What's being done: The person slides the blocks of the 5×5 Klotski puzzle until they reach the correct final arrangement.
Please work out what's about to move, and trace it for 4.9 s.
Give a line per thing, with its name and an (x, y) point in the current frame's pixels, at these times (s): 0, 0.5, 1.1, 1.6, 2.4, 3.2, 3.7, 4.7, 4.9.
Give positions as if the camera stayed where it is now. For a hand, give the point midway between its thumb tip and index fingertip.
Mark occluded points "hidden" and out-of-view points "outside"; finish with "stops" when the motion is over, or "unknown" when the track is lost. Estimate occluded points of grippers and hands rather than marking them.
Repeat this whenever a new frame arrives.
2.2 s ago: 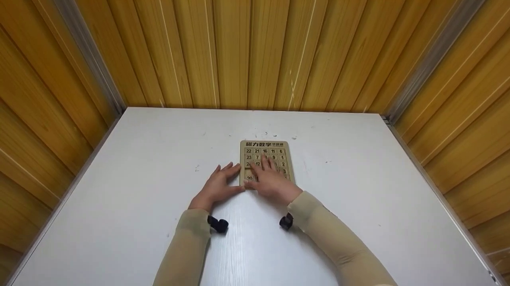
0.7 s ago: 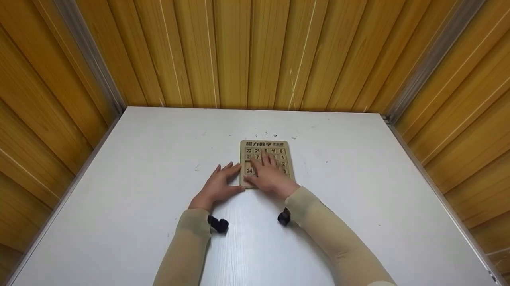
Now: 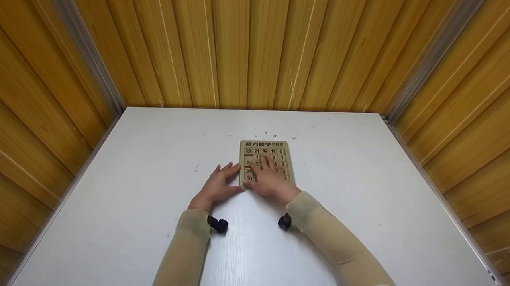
right hand: (250, 173) (252, 167) (251, 162) unknown

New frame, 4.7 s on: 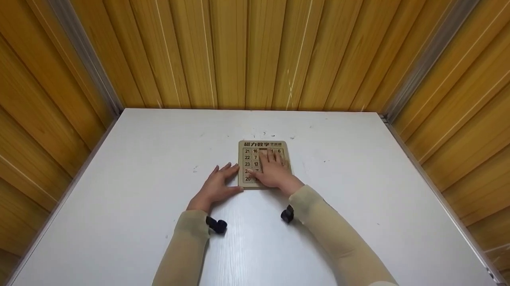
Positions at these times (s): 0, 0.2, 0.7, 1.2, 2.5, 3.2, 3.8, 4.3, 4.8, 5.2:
right hand: (259, 162) (264, 162) (262, 162) (258, 164) (266, 163) (270, 167) (274, 166) (273, 163) unknown

